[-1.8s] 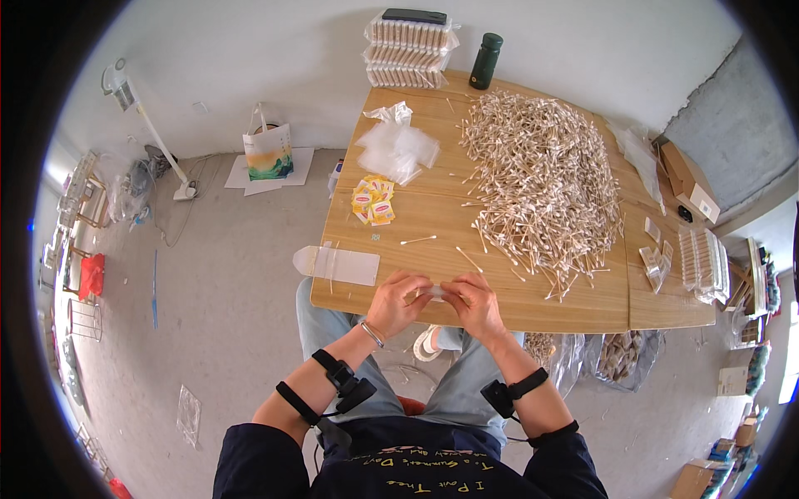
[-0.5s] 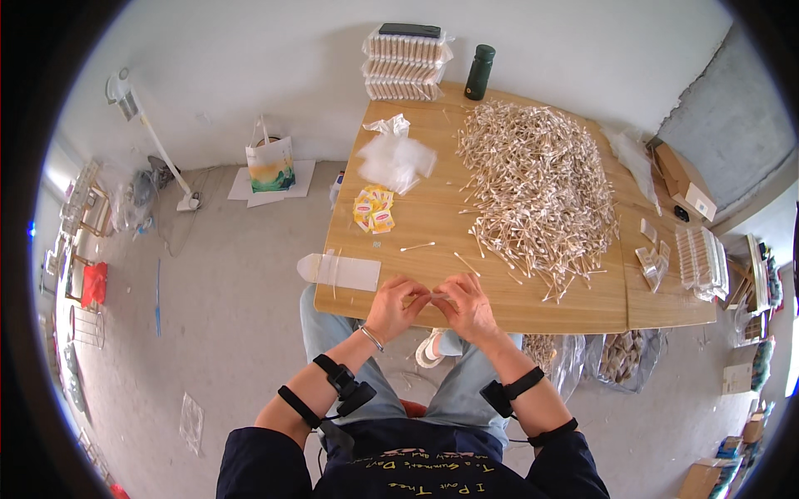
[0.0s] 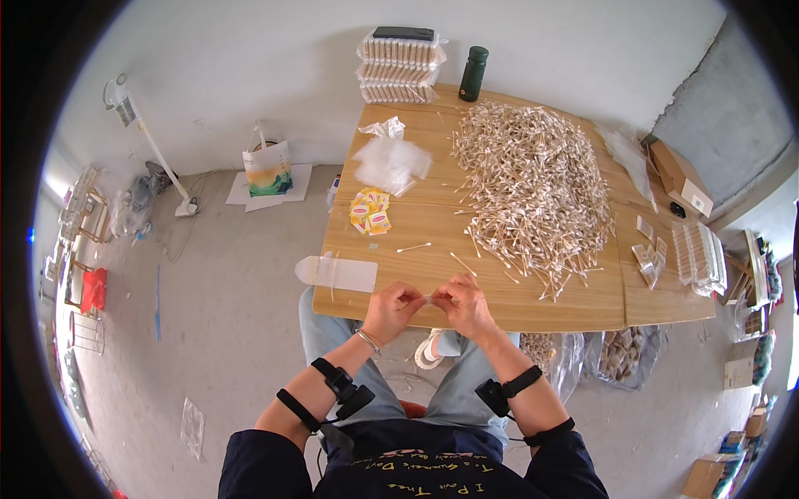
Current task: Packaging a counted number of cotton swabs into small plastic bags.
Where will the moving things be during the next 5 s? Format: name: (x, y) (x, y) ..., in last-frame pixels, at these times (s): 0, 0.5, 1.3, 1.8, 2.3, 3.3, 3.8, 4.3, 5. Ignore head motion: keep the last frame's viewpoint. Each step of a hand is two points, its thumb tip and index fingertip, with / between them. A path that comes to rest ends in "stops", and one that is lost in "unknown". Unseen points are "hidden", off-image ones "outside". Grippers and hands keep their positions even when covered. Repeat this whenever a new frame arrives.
small plastic bag filled with cotton swabs: (428, 299) (432, 299) (431, 300) (429, 298) (447, 309) (645, 255) stops
empty clear plastic bag: hidden hidden hidden hidden hidden hidden hidden (424, 189) (356, 278)
left hand: (420, 301)/(417, 299) (434, 307)/(429, 293) (425, 302)/(424, 292) (417, 299)/(425, 292) (431, 299)/(435, 274) (384, 288)/(384, 281) (389, 289)/(390, 280) (391, 288)/(390, 280) (339, 256)/(356, 259)
right hand: (435, 301)/(436, 297) (436, 302)/(439, 291) (440, 300)/(437, 291) (440, 299)/(437, 289) (448, 289)/(445, 295) (537, 264)/(536, 260) (400, 190)/(406, 165) (425, 202)/(429, 201) (374, 270)/(368, 273)

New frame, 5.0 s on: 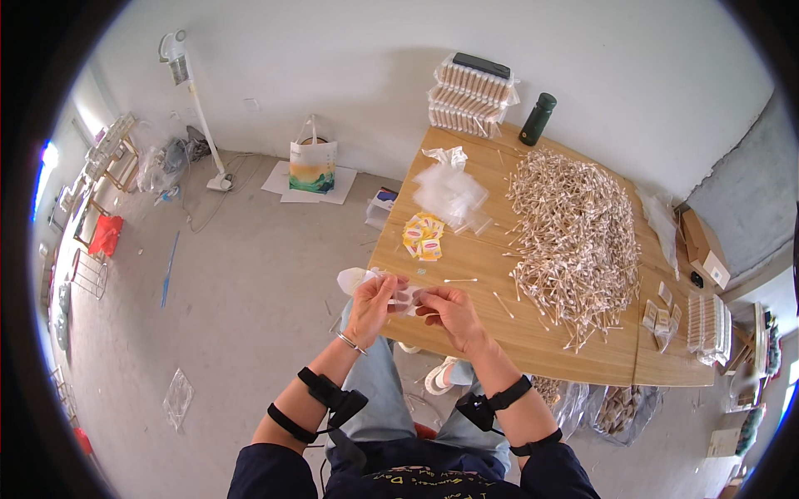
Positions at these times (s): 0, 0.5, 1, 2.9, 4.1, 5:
empty clear plastic bag: (402, 299) (381, 291) (369, 289) (327, 269) (336, 282) (343, 279)
left hand: (391, 275)/(406, 280) (351, 272)/(340, 268) (362, 301)/(359, 297) (334, 283)/(335, 283) (351, 296)/(343, 295) (436, 299)/(441, 278)
right hand: (422, 295)/(415, 296) (405, 289)/(403, 294) (377, 295)/(380, 302) (353, 276)/(353, 273) (366, 274)/(369, 276) (506, 312)/(531, 297)

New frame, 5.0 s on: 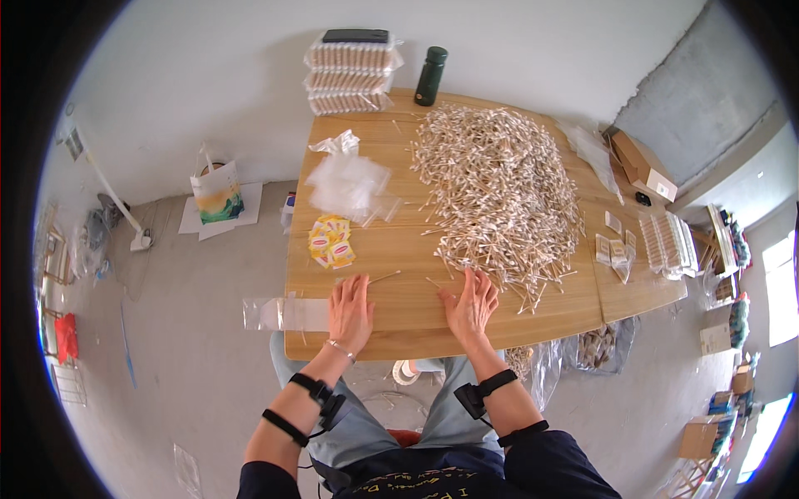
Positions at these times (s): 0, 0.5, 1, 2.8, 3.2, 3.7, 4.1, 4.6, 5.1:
small bunch of cotton swabs: hidden (422, 294) (427, 303) (433, 309) (422, 302) (417, 307) (425, 310) stops
left hand: (369, 302)/(366, 279) (414, 317)/(416, 305) (408, 312)/(409, 292) (417, 318)/(422, 291) (422, 317)/(428, 299) (400, 280)/(383, 247) (394, 268)/(390, 253) (395, 270)/(394, 265) (398, 276)/(399, 270)
right hand: (447, 292)/(469, 269) (431, 302)/(430, 294) (453, 301)/(447, 279) (489, 301)/(491, 291) (432, 299)/(424, 287) (430, 288)/(431, 279) (469, 272)/(469, 267) (453, 266)/(454, 263) (429, 259)/(432, 255)

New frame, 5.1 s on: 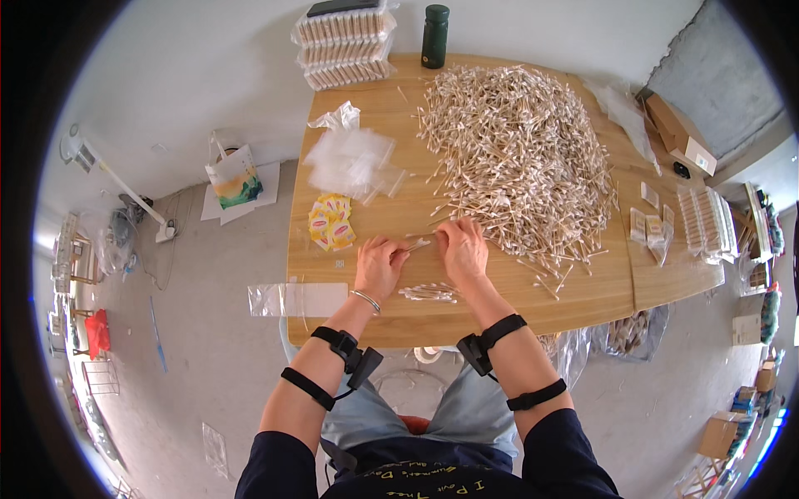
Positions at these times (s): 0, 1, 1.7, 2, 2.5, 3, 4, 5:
small bunch of cotton swabs: (428, 293) (400, 287) (396, 295) (400, 285) (401, 281) (400, 289) (404, 286) (396, 294)
left hand: (405, 255)/(405, 248) (392, 302)/(384, 269) (374, 293)/(370, 271) (375, 288)/(370, 265) (371, 279)/(373, 258) (363, 281)/(368, 260) (366, 280)/(370, 259) (361, 275)/(370, 251)
right hand: (438, 235)/(442, 230) (416, 290)/(429, 258) (392, 316)/(402, 274) (398, 304)/(406, 260) (395, 310)/(402, 264) unknown

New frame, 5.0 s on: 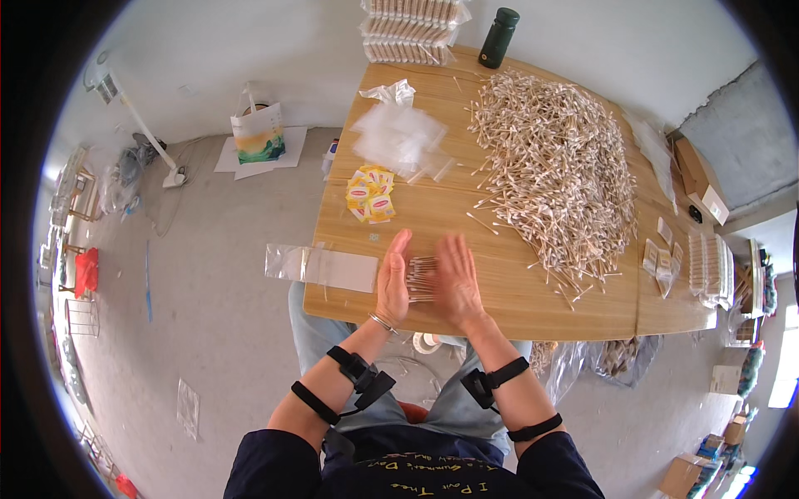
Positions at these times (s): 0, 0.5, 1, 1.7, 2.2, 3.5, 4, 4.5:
left hand: (396, 254)/(404, 231) (387, 268)/(395, 244) (396, 268)/(402, 243) (396, 265)/(402, 241) (411, 246)/(414, 223) (428, 305)/(426, 279) (428, 305)/(427, 278) (429, 304)/(417, 254)
right hand: (422, 275)/(445, 238) (408, 302)/(434, 257) (437, 286)/(479, 251) (404, 334)/(420, 285) (435, 294)/(450, 261) (456, 278)/(454, 273) (457, 275)/(456, 272) (565, 357)/(565, 354)

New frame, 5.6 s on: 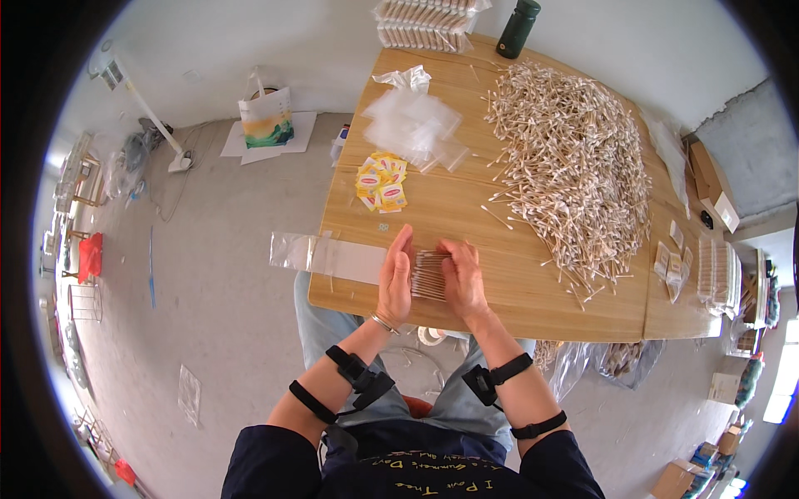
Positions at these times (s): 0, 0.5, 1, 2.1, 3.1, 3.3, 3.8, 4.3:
left hand: (398, 252)/(405, 228) (405, 250)/(412, 227) (397, 246)/(411, 223) (420, 305)/(416, 287) (420, 306)/(410, 273) (419, 305)/(411, 278) (421, 302)/(411, 272) (420, 300)/(412, 280)
right hand: (449, 260)/(444, 241) (459, 260)/(464, 232) (415, 296)/(441, 249) (445, 282)/(446, 280) (460, 273)/(461, 268) (452, 282)/(451, 279) (466, 269)/(466, 260) (462, 274)/(461, 270)

